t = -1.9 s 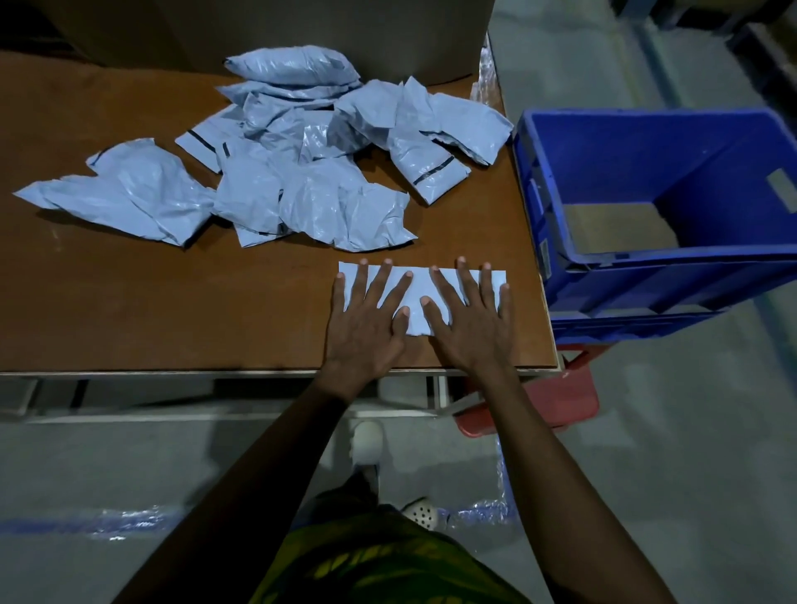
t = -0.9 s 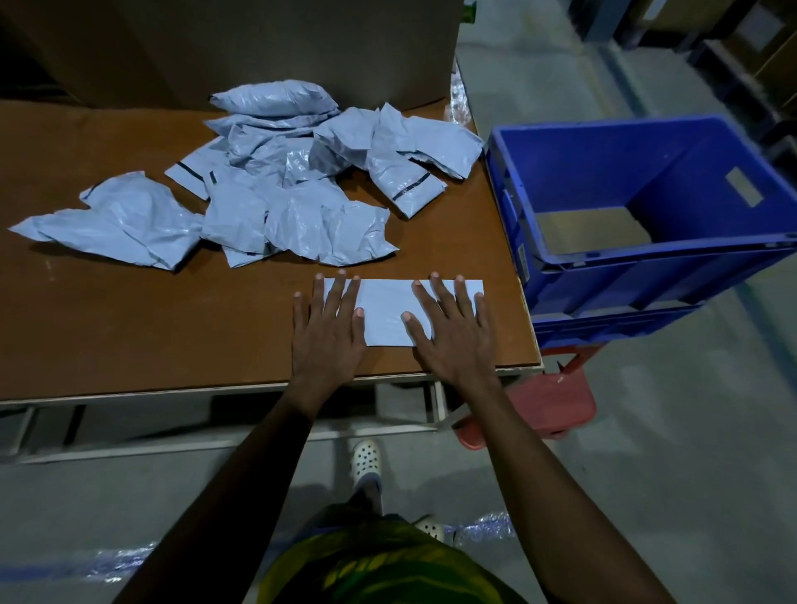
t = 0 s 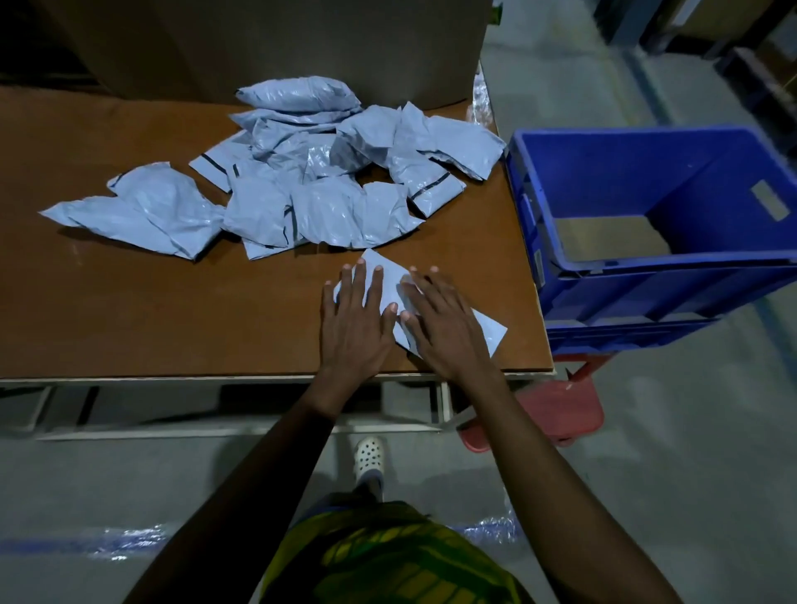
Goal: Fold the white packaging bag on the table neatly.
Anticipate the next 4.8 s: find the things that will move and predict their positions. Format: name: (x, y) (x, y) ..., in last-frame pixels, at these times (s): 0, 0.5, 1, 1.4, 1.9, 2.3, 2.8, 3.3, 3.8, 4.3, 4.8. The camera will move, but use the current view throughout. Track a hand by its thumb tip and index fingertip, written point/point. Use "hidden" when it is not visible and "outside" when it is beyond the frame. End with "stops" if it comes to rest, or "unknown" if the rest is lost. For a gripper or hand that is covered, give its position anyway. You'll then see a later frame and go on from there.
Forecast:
white packaging bag: (417, 313) (414, 319) (425, 234) (434, 322) (440, 323) (430, 313) (433, 309) (439, 310) (430, 307) (436, 311) (498, 218)
left hand: (389, 303)/(374, 270) (378, 300)/(367, 263) (372, 289)/(366, 270) (372, 300)/(367, 278) (396, 298)/(393, 262) (398, 296)/(397, 258) (409, 291)/(414, 265) (391, 292)/(405, 284) (404, 311)/(415, 307) (423, 341)/(425, 308) (434, 175)/(448, 170)
right hand: (409, 311)/(408, 284) (399, 307)/(436, 282) (442, 272)/(445, 243) (404, 300)/(405, 271) (410, 301)/(412, 268) (425, 325)/(435, 290) (426, 310)/(426, 297) (421, 309)/(424, 305) (429, 343)/(437, 330) (476, 372)/(468, 362) (578, 242)/(580, 231)

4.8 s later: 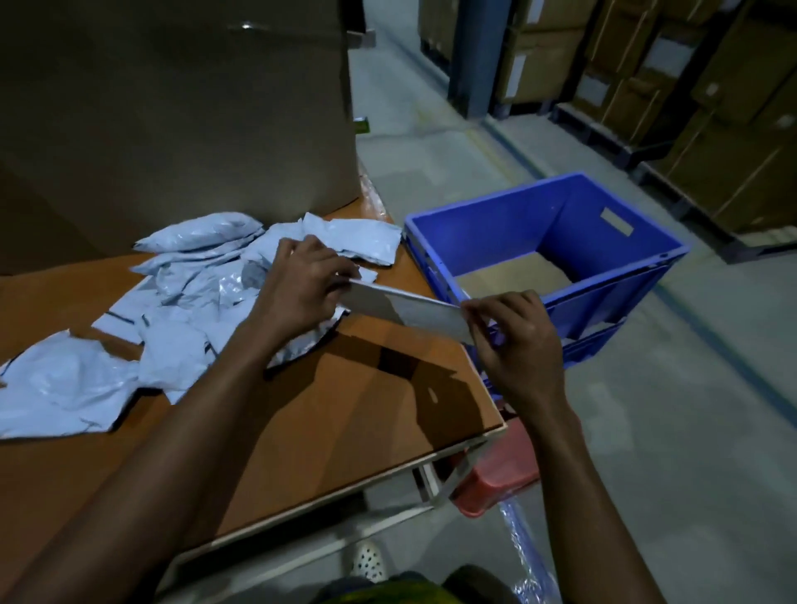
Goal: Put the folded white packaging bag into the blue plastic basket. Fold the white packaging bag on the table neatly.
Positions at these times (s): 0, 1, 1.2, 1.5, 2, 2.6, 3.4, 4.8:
white packaging bag: (405, 310) (479, 294) (472, 303) (471, 311) (474, 311) (462, 277) hidden hidden
white packaging bag: (255, 326) (255, 326) (255, 326) (255, 326) (255, 326) (255, 326) (269, 327) (341, 380)
left hand: (338, 285)/(349, 278) (454, 259)/(465, 260) (449, 269)/(459, 270) (449, 276)/(458, 283) (443, 273)/(457, 281) (384, 230)/(395, 220) (232, 368)/(248, 348) (317, 397)/(303, 360)
right hand: (476, 314)/(475, 304) (512, 294)/(514, 287) (490, 300)/(494, 296) (479, 301)/(479, 304) (480, 292)/(474, 293) (460, 243)/(449, 238) (329, 336)/(312, 319) (333, 387)/(343, 352)

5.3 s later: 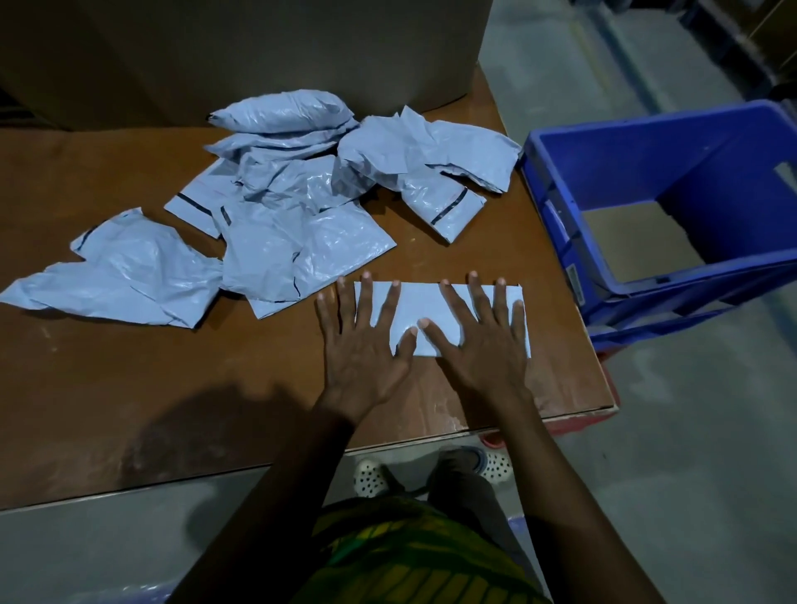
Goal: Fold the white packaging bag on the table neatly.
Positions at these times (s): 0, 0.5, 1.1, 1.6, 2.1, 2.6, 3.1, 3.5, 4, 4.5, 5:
white packaging bag: (438, 319) (442, 321) (444, 321) (456, 281) (430, 321) (431, 318) (428, 318) (432, 316) stops
left hand: (408, 330)/(388, 284) (421, 312)/(414, 274) (384, 307)/(368, 269) (404, 271)/(409, 258) (406, 321)/(405, 300) (400, 317)/(380, 278) (366, 313)/(358, 288) (402, 335)/(405, 322) (372, 331)/(378, 305) (352, 375)/(375, 336) (375, 376)/(397, 345)
right hand: (432, 322)/(454, 282) (436, 311)/(442, 279) (501, 304)/(519, 275) (498, 270)/(496, 259) (470, 323)/(456, 300) (423, 317)/(438, 280) (477, 300)/(489, 276) (433, 321)/(431, 317) (401, 313)/(403, 304) (404, 338)/(404, 330) (449, 347)/(444, 335)

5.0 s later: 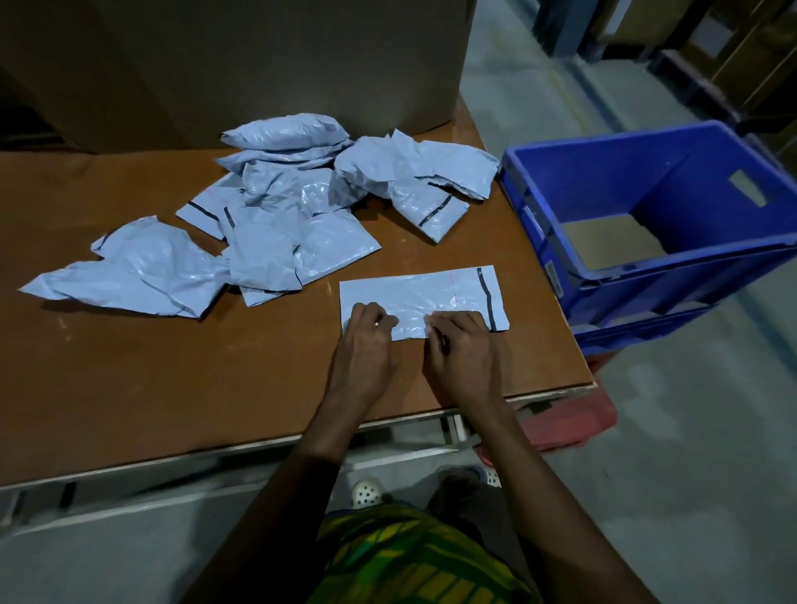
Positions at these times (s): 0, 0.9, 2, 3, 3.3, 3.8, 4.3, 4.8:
white packaging bag: (423, 304) (421, 303) (417, 303) (414, 306) (412, 308) (413, 304) (419, 277) (548, 166)
left hand: (367, 362)/(387, 332) (426, 298)/(430, 286) (398, 302)/(388, 272) (365, 306)/(352, 276) (382, 309)/(379, 286) (383, 338)/(385, 327) (379, 281)/(377, 280) (476, 148)/(487, 141)
right hand: (435, 332)/(431, 322) (452, 290)/(453, 286) (420, 298)/(424, 266) (416, 293)/(422, 265) (424, 296)/(428, 274) (429, 330)/(432, 313) (463, 292)/(457, 278) (634, 169)/(624, 158)

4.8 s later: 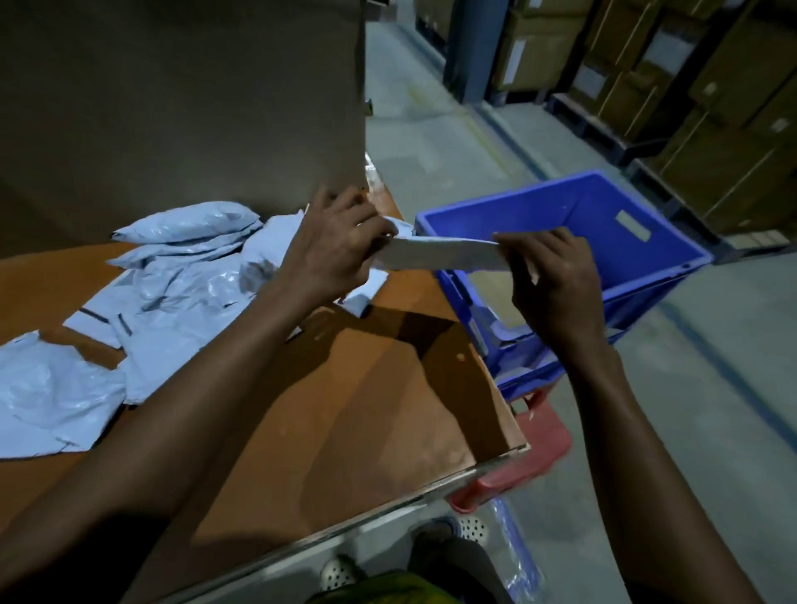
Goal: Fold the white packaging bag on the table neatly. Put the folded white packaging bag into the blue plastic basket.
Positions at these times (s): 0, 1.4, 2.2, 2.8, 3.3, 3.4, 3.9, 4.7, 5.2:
white packaging bag: (438, 254) (489, 314) (491, 296) hidden hidden hidden hidden hidden hidden
white packaging bag: (238, 340) (238, 340) (238, 340) (227, 348) (232, 350) (258, 346) (348, 383) (352, 373) (351, 377)
crumpled white packaging bag: (162, 349) (162, 349) (162, 349) (155, 342) (173, 336) (186, 331) (195, 338) (192, 349) (192, 349)
left hand: (371, 237)/(380, 230) (477, 273)/(481, 276) (474, 226)/(477, 225) (188, 365)/(200, 353) (193, 377)/(203, 363) (193, 375)/(204, 359) (225, 372)/(239, 354) (333, 384)/(319, 344) (336, 391)/(321, 351)
right hand: (517, 247)/(508, 237) (488, 288)/(496, 304) (488, 258)/(483, 259) (256, 355)/(250, 332) (232, 357)/(242, 341) (263, 349)/(270, 338) (357, 396)/(363, 382) (354, 376)/(361, 339) (352, 383)/(363, 346)

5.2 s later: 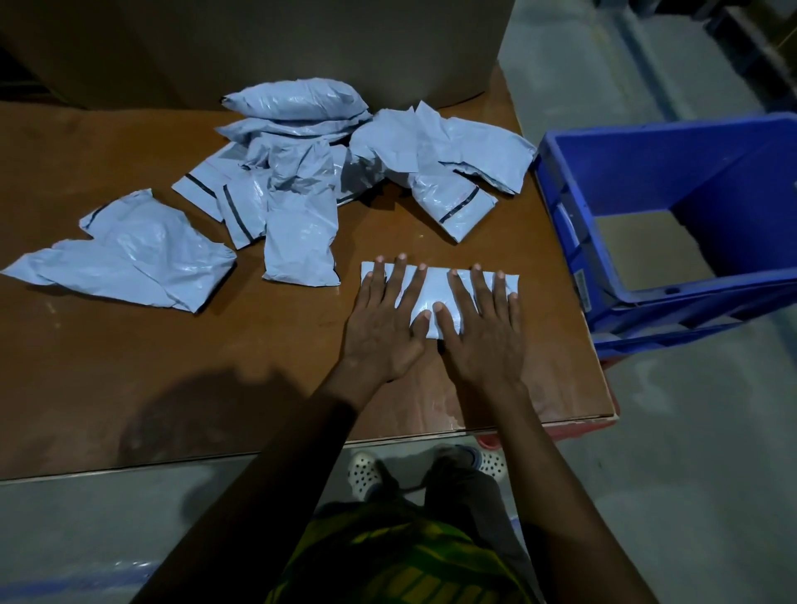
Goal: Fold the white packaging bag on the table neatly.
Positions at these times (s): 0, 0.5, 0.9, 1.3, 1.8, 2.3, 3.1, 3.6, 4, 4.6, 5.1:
left hand: (427, 311)/(418, 267) (399, 300)/(397, 261) (395, 304)/(386, 264) (406, 301)/(403, 256) (432, 300)/(429, 261) (419, 312)/(415, 256) (419, 294)/(412, 265) (421, 307)/(411, 268) (422, 309)/(411, 268) (380, 299)/(369, 263) (391, 296)/(383, 256)
right hand: (446, 308)/(462, 273) (429, 304)/(438, 269) (447, 307)/(468, 273) (446, 302)/(466, 267) (446, 295)/(462, 261) (456, 309)/(459, 247) (448, 293)/(454, 274) (435, 301)/(453, 266) (434, 304)/(453, 267) (404, 307)/(417, 272) (414, 301)/(426, 265)

